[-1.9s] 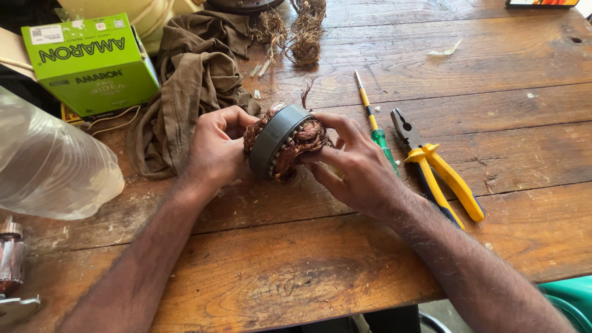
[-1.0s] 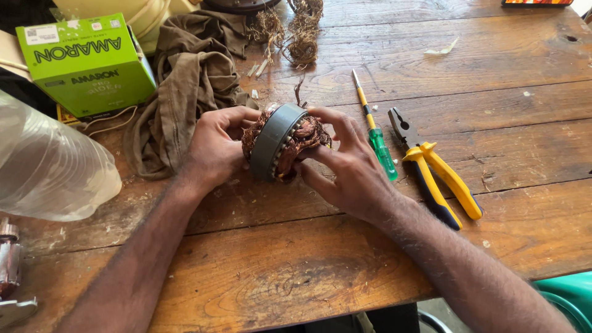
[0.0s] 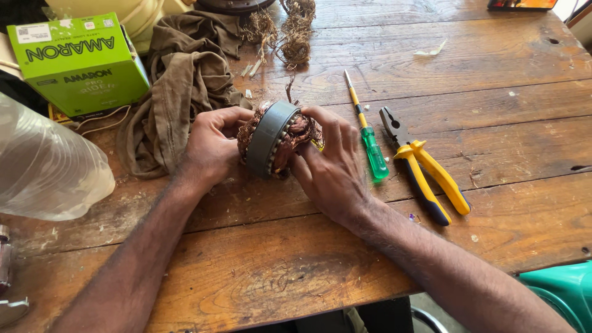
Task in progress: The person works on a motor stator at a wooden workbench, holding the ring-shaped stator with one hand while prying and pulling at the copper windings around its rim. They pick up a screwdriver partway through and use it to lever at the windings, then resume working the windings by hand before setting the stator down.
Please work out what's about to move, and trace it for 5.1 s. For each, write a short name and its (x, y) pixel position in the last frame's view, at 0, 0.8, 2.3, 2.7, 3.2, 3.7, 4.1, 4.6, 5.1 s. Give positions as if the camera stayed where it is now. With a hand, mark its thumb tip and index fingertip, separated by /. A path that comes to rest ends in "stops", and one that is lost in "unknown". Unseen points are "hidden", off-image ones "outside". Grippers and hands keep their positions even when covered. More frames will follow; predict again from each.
left hand: (264, 136)/(267, 121) (264, 135)/(267, 120) (263, 135)/(267, 119) (262, 136)/(266, 120) (264, 136)/(268, 120) (230, 103)/(252, 107) (273, 137)/(279, 130) stops
right hand: (290, 159)/(301, 142) (290, 162)/(292, 142) (293, 155)/(299, 138) (294, 153)/(301, 138) (297, 156)/(304, 144) (295, 158)/(300, 137) (301, 162)/(292, 146) stops

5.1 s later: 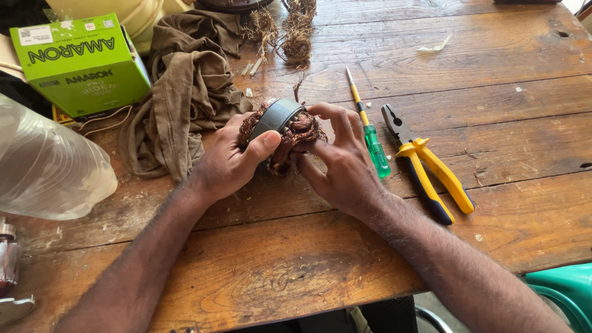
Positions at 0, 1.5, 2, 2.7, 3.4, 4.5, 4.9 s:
left hand: (274, 139)/(277, 127) (275, 135)/(275, 113) (274, 137)/(275, 111) (275, 136)/(274, 114) (276, 135)/(278, 130) stops

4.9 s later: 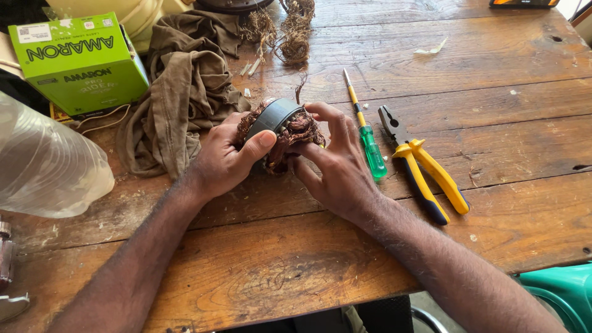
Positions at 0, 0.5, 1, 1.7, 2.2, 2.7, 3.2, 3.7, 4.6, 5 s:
yellow screwdriver: (321, 148) (321, 148) (321, 148) (321, 148) (329, 157) (348, 119) (337, 141) (341, 149) (318, 148) (317, 150)
right hand: (294, 164)/(290, 148) (291, 164)/(289, 153) (296, 164)/(290, 149) (323, 143)/(338, 143) (327, 160)/(336, 154) (345, 118)/(344, 111) (343, 133)/(355, 134) (333, 133)/(352, 134) (307, 155)/(311, 135) (309, 153)/(320, 147)

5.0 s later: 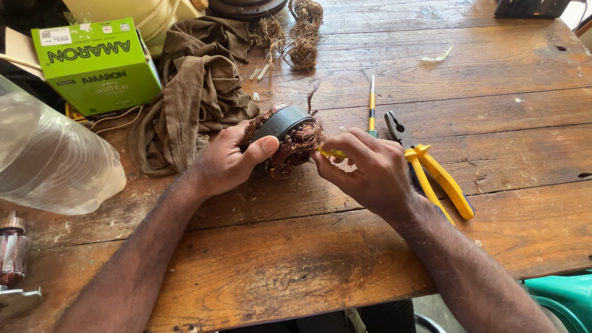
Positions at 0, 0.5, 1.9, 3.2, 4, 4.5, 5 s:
yellow screwdriver: (330, 154) (337, 147) (335, 150) (337, 154) (336, 156) (344, 149) (346, 147)
left hand: (273, 143)/(278, 146) (273, 142)/(279, 139) (274, 142)/(275, 122) (275, 151)/(273, 130) (277, 150)/(273, 134) (281, 150)/(277, 133) (279, 151)/(279, 128)
right hand: (317, 157)/(328, 151) (321, 148)/(331, 143) (321, 153)/(331, 139) (316, 159)/(328, 153) (322, 163)/(335, 151) (324, 154)/(329, 152) (324, 150)/(330, 156)

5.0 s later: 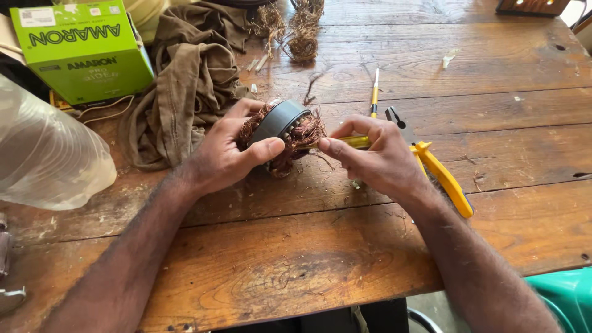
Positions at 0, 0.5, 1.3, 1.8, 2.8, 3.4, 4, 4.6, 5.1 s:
yellow screwdriver: (346, 142) (344, 146) (340, 148) (330, 159) (331, 159) (333, 157) (331, 159) (328, 161) (331, 156)
green-handled screwdriver: (374, 113) (374, 113) (374, 113) (372, 122) (372, 125) stops
left hand: (277, 146)/(277, 122) (275, 143)/(282, 120) (277, 145)/(280, 118) (278, 146)/(279, 121) (279, 146)/(279, 123) (278, 145)/(279, 133) stops
right hand: (324, 145)/(329, 152) (321, 149)/(331, 154) (323, 157)/(327, 148) (313, 167)/(321, 154) (315, 161)/(323, 153) (310, 159)/(318, 152) (309, 162)/(320, 156) (309, 161)/(320, 160) (308, 157)/(321, 152)

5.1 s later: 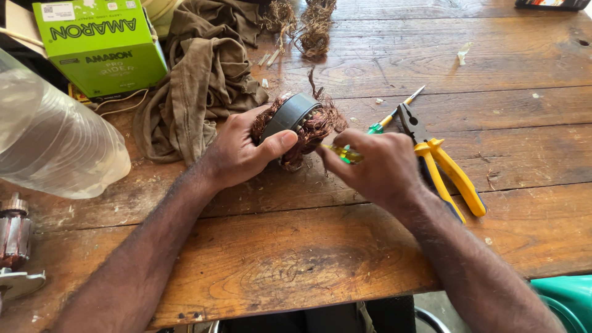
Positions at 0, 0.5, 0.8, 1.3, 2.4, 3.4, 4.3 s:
yellow screwdriver: (342, 152) (343, 153) (338, 159) (346, 152) (342, 153) (324, 160) (339, 151)
left hand: (291, 138)/(293, 125) (291, 139)/(293, 123) (291, 139)/(294, 122) (290, 140)/(280, 106) (297, 134)/(288, 97) (298, 129)/(291, 120) (295, 132)/(292, 126)
right hand: (319, 152)/(332, 147) (323, 157)/(335, 152) (315, 160)/(327, 157) (326, 157)/(337, 146) (328, 161)/(340, 149) (332, 172)/(305, 147) (321, 156)/(314, 137)

